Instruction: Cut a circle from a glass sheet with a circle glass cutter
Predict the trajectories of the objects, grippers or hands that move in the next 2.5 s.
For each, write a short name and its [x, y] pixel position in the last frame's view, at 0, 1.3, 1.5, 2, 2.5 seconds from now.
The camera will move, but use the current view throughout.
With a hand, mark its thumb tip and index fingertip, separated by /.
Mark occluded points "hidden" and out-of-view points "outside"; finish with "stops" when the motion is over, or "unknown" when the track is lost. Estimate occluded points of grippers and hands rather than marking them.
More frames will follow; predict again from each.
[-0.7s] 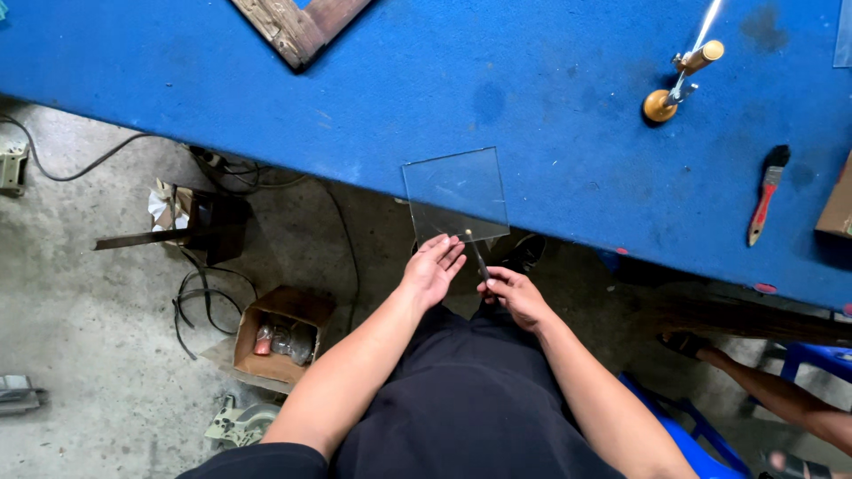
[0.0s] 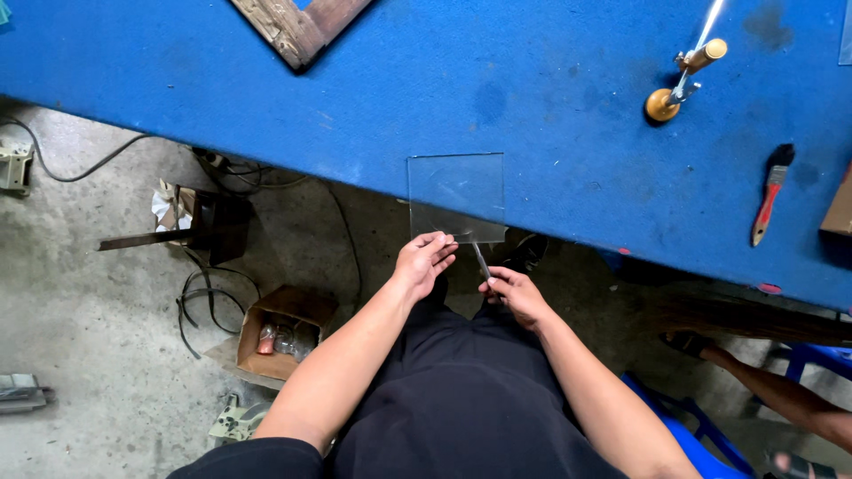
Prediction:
left hand: [445, 236]/[443, 234] [464, 241]/[462, 241] [458, 244]/[456, 243] [451, 244]/[449, 242] [443, 245]/[442, 242]

